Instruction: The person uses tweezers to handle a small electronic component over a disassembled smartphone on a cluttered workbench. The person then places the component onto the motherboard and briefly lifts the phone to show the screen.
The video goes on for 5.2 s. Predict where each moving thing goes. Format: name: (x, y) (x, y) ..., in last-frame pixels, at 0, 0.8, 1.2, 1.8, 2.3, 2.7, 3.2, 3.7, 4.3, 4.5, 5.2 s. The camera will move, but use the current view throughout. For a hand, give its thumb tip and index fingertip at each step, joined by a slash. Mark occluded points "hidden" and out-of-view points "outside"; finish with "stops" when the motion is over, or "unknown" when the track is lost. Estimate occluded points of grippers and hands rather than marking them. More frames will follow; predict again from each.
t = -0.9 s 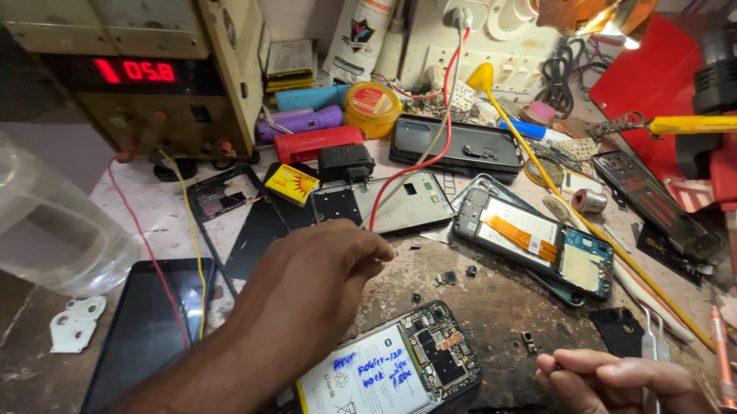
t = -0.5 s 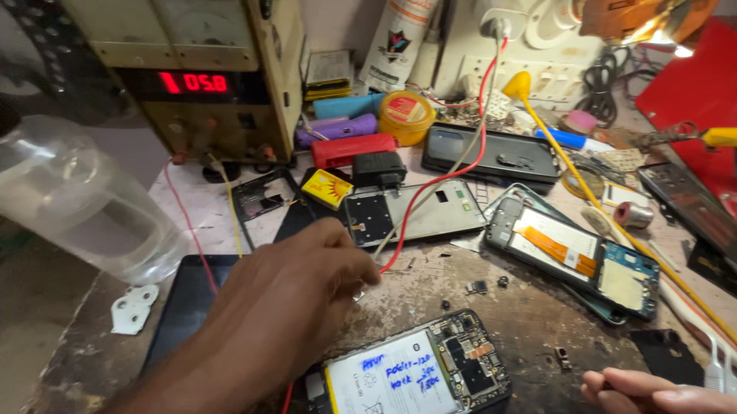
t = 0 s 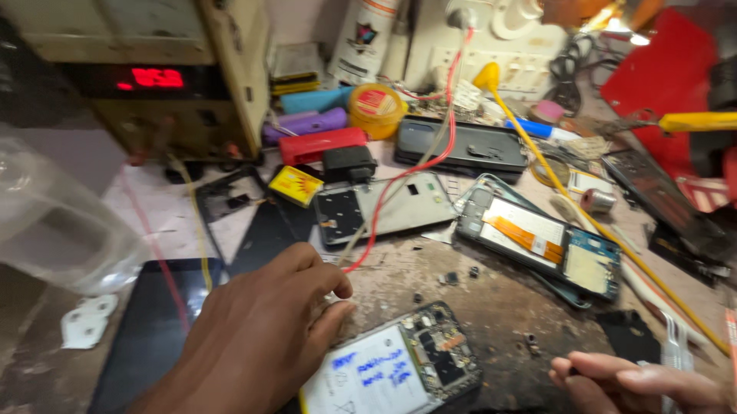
opened smartphone with blue writing on battery: (386, 370) (375, 366) (366, 359) (360, 352) (364, 352) (366, 348) (375, 360) (380, 372) (400, 369) (397, 369) (404, 366)
metal tweezers: (676, 354) (562, 353) (495, 318) (485, 311) (485, 309) (602, 339) (560, 365) (577, 376) (595, 387) (592, 384) (586, 378)
tiny black electronic component: (572, 370) (476, 331) (435, 312) (432, 311) (435, 311) hidden hidden hidden hidden hidden hidden
left hand: (343, 316)/(337, 297) (359, 376)/(349, 337) (364, 384)/(352, 336) (364, 375)/(349, 333) (367, 370)/(352, 335) (367, 371)/(352, 335) (359, 361)/(359, 312) (417, 382)/(422, 313) outside/(431, 313) outside/(437, 315) outside/(448, 318)
right hand: (610, 375)/(587, 352) (503, 353)/(514, 342) (455, 324)/(462, 315) (448, 322)/(458, 313) (450, 321)/(453, 305) (535, 350)/(544, 344) (495, 379)/(511, 382) (513, 378)/(534, 376) (525, 386)/(548, 382) (526, 385)/(553, 379) (573, 409)/(569, 356)

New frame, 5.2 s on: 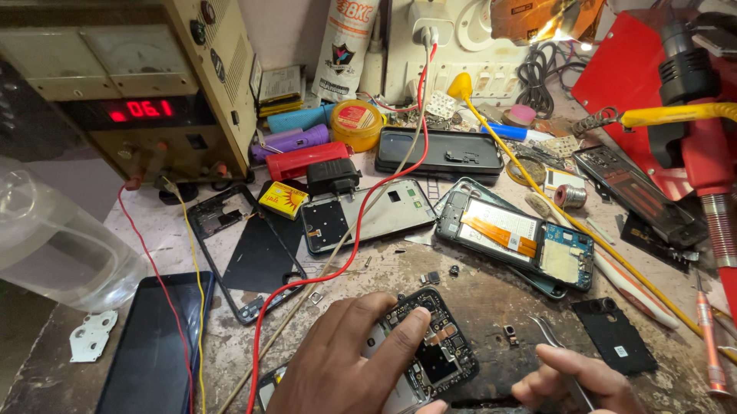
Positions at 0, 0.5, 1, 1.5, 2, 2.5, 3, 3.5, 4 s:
opened smartphone with blue writing on battery: (374, 360) (379, 363) (386, 382) (390, 385) (395, 382) (415, 355) (399, 299) (400, 290) (384, 292)
metal tweezers: (567, 368) (554, 360) (539, 347) (539, 345) (538, 343) (574, 332) (570, 334) (558, 333) (555, 322)
left hand: (443, 410)/(418, 315) (445, 412)/(420, 314) (425, 382)/(443, 338) (434, 383)/(452, 342) (435, 376)/(450, 339) (412, 354)/(436, 305) (428, 329)/(410, 234) (323, 226)/(432, 201) (274, 257)/(416, 186)
right hand: (556, 399)/(551, 348) (559, 387)/(544, 352) (476, 341)/(487, 310) (483, 345)/(492, 312) (477, 333)/(490, 304) (529, 325)/(531, 306) (523, 333)/(529, 317) (496, 345)/(506, 315) (491, 322)/(512, 302)

